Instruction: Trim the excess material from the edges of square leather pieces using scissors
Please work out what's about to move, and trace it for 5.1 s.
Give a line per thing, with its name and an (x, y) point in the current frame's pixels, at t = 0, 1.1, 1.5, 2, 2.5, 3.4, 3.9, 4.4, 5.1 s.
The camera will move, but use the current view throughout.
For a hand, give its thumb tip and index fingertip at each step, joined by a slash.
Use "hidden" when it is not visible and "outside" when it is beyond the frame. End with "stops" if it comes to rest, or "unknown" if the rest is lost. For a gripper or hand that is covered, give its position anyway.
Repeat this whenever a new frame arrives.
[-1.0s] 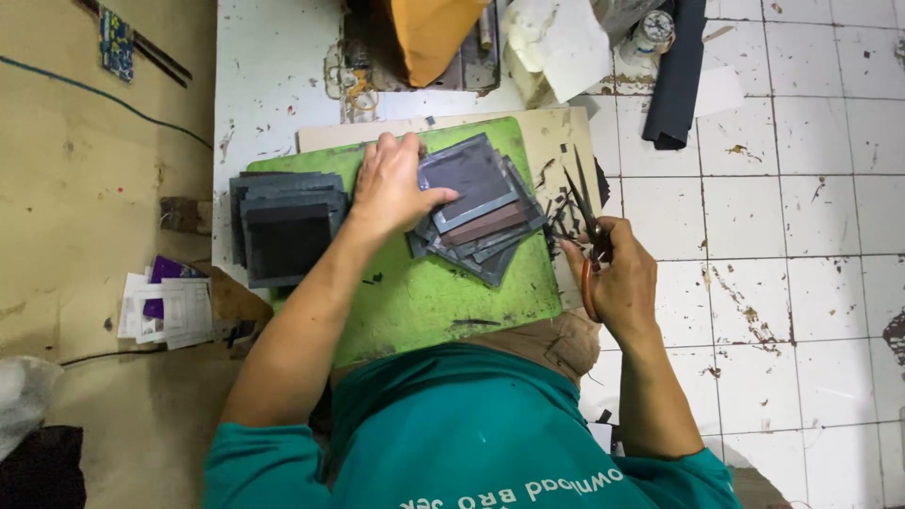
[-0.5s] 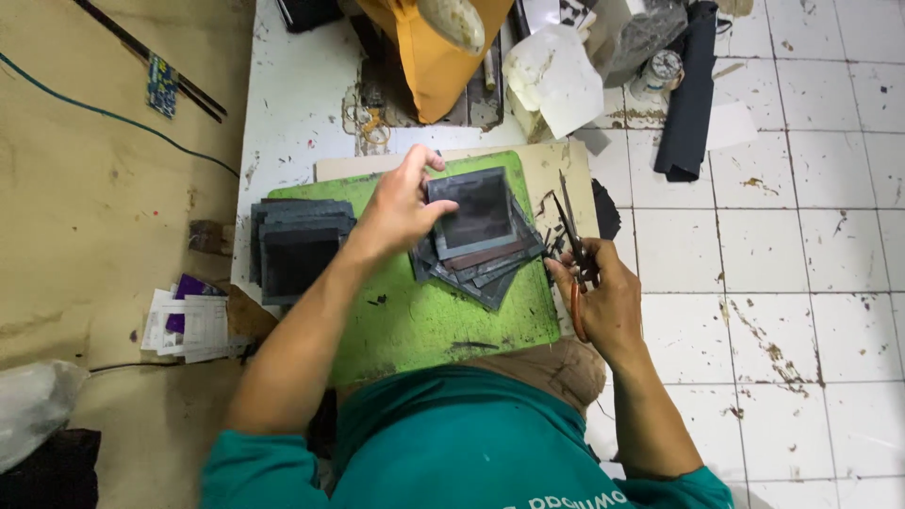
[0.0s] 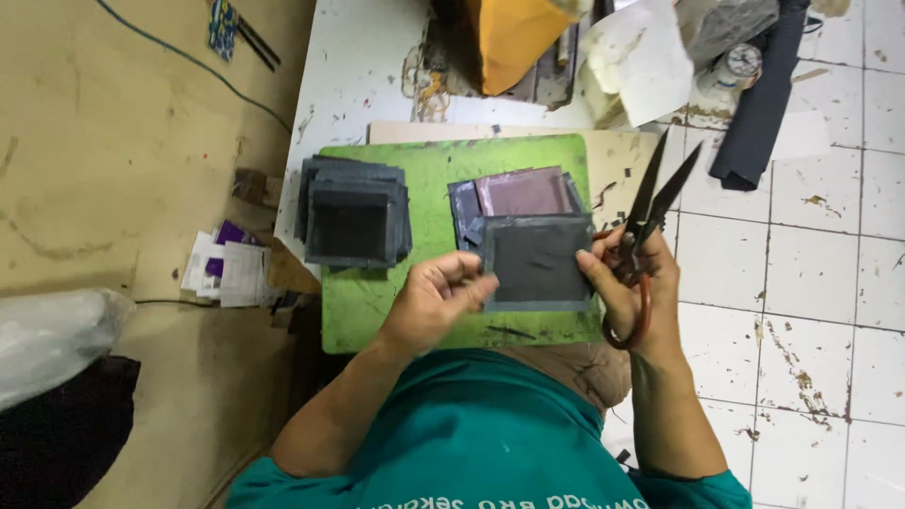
scissors with brown handles: (635, 238) (522, 298) (548, 287) (530, 297) (550, 294) (517, 351) (513, 347) (559, 326) (522, 365)
black leather square with gray edges: (537, 262) (512, 243) (519, 244) (517, 244) (511, 245) (516, 238) (518, 241) (517, 244) (521, 250)
left hand: (498, 282)/(491, 277) (502, 301)/(504, 295) (503, 296)/(509, 298) (504, 298)/(513, 302) (487, 279)/(496, 286) (486, 276)/(493, 285) (486, 278)/(497, 285) (488, 280)/(493, 287) (491, 286)/(500, 290)
right hand: (578, 252)/(603, 242) (500, 296)/(513, 285) (515, 292)/(528, 282) (513, 296)/(524, 287) (509, 300)/(528, 286) (544, 343)/(496, 372) (539, 340)/(493, 365) (587, 333)/(535, 349) (553, 357)/(500, 389)

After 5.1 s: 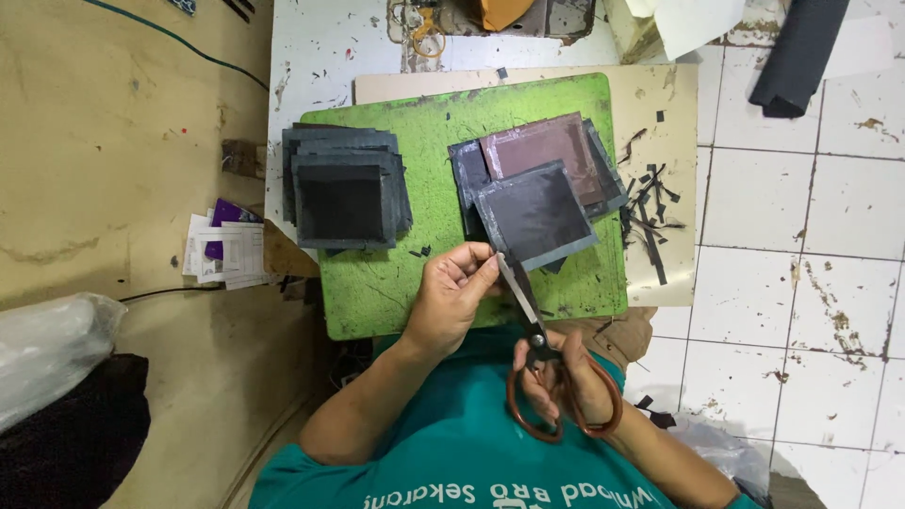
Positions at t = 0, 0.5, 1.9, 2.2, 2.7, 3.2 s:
scissors with brown handles: (539, 344) (567, 335) (551, 347) (550, 345) (551, 342) (556, 341)
right hand: (573, 335)/(515, 368) (604, 338)/(539, 359) (586, 351)/(536, 369) (588, 336)/(534, 369) (593, 336)/(533, 366) (587, 341)/(539, 369)

